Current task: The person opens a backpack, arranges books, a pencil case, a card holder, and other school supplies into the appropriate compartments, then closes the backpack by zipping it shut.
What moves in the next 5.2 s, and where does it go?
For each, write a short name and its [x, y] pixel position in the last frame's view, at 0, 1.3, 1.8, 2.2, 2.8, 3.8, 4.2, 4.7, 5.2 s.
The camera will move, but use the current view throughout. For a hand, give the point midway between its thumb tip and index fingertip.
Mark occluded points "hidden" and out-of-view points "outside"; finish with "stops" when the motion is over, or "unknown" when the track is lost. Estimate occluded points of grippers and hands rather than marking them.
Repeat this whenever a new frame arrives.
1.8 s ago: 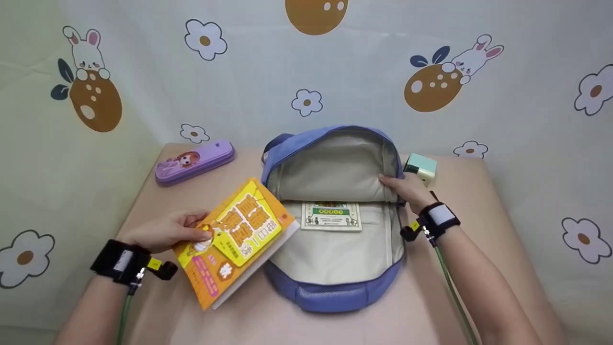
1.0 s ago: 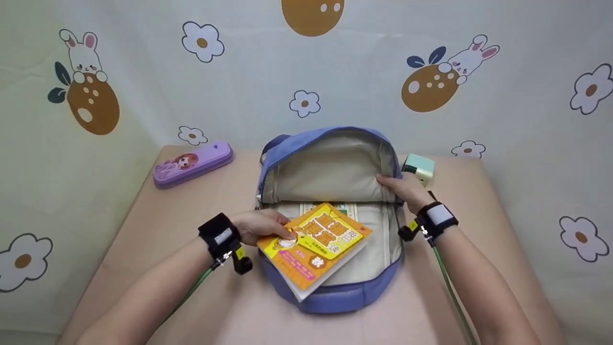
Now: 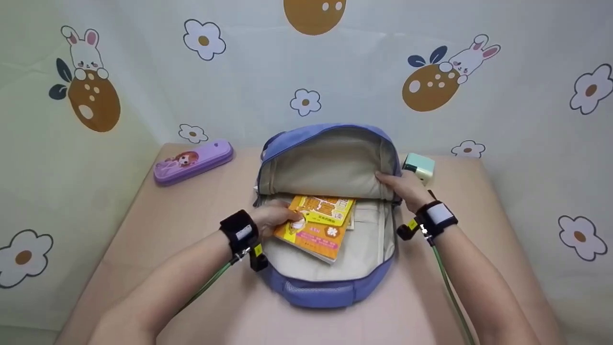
orange and yellow book: [316, 225] [323, 225] [332, 216] [337, 212] [325, 214] [325, 214] [325, 214] [325, 214] hidden
left hand: [299, 220] [307, 240] [314, 226] [314, 219] [300, 205] [275, 187] [275, 190] [264, 197] [266, 207]
right hand: [375, 179] [375, 181] [375, 181] [376, 181] [375, 182] [374, 181] [376, 186] [385, 200] [377, 212]

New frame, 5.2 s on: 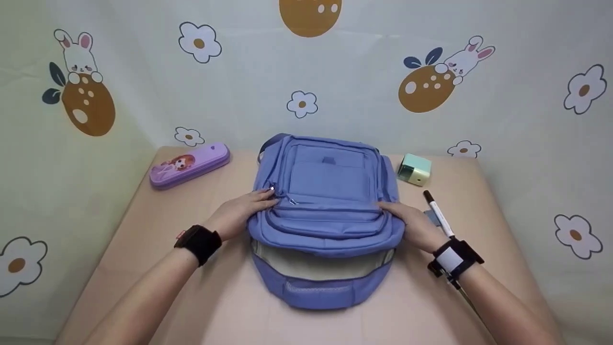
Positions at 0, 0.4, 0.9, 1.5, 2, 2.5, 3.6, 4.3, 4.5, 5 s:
left hand: [264, 210] [268, 211] [262, 214] [263, 219] [260, 216] [247, 208] [250, 209] [249, 212] [247, 216] [247, 227]
right hand: [376, 213] [374, 216] [377, 225] [385, 230] [382, 236] [380, 226] [268, 216] [262, 222] stops

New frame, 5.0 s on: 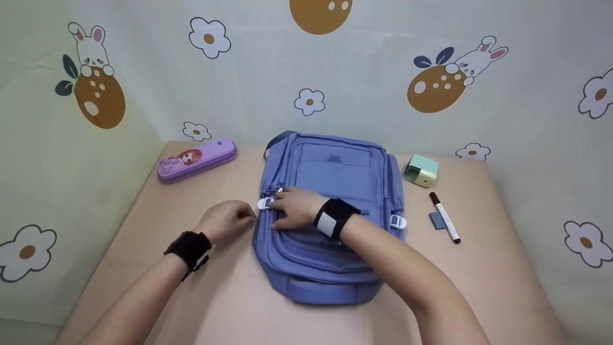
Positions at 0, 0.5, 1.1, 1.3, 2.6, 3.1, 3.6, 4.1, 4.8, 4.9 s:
left hand: [251, 223] [251, 224] [248, 229] [248, 235] [246, 244] [244, 252] [252, 268] [256, 269] [265, 274] [271, 276]
right hand: [267, 218] [281, 250] [286, 264] [286, 264] [327, 277] [329, 279] [329, 278] [336, 276] [357, 271] [357, 270]

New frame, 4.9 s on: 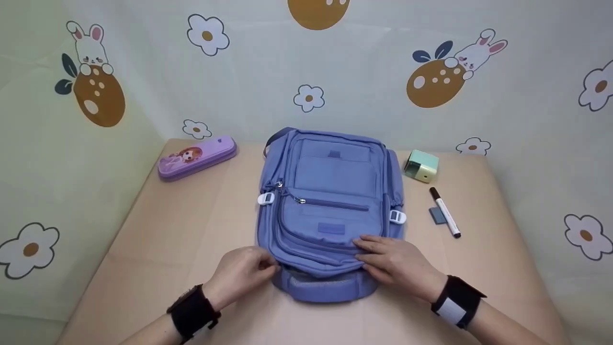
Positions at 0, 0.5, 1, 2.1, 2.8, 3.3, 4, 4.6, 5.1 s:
left hand: [271, 271] [294, 279] [293, 279] [320, 291] [311, 274] [291, 260] stops
right hand: [357, 265] [356, 264] [377, 265] [385, 256] [385, 257] [385, 261] [338, 293] [352, 285] [381, 280]

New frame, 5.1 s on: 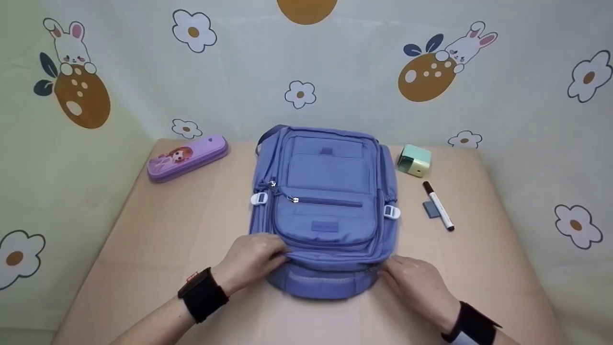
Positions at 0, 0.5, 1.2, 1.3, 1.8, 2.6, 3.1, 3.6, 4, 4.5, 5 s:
left hand: [284, 258] [304, 267] [329, 269] [329, 268] [327, 270] [370, 268] [365, 263] stops
right hand: [376, 276] [379, 277] [378, 277] [379, 275] [400, 258] [399, 257] [400, 256] [403, 236] [400, 227] [400, 228] [400, 222]

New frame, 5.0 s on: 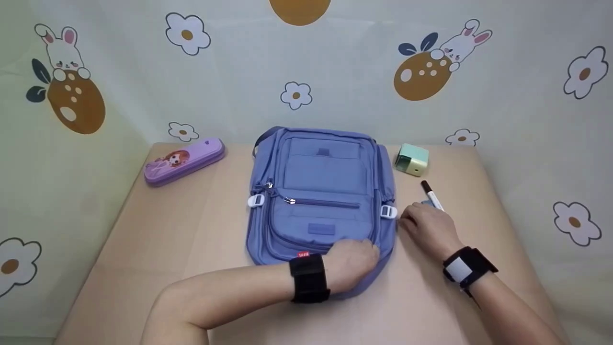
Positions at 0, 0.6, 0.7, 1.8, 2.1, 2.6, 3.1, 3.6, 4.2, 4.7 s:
left hand: [361, 263] [362, 263] [362, 263] [320, 244] [276, 209] [254, 191] [258, 193] stops
right hand: [398, 222] [392, 207] [392, 207] [395, 204] [370, 202] [323, 199] [290, 197] [279, 196] stops

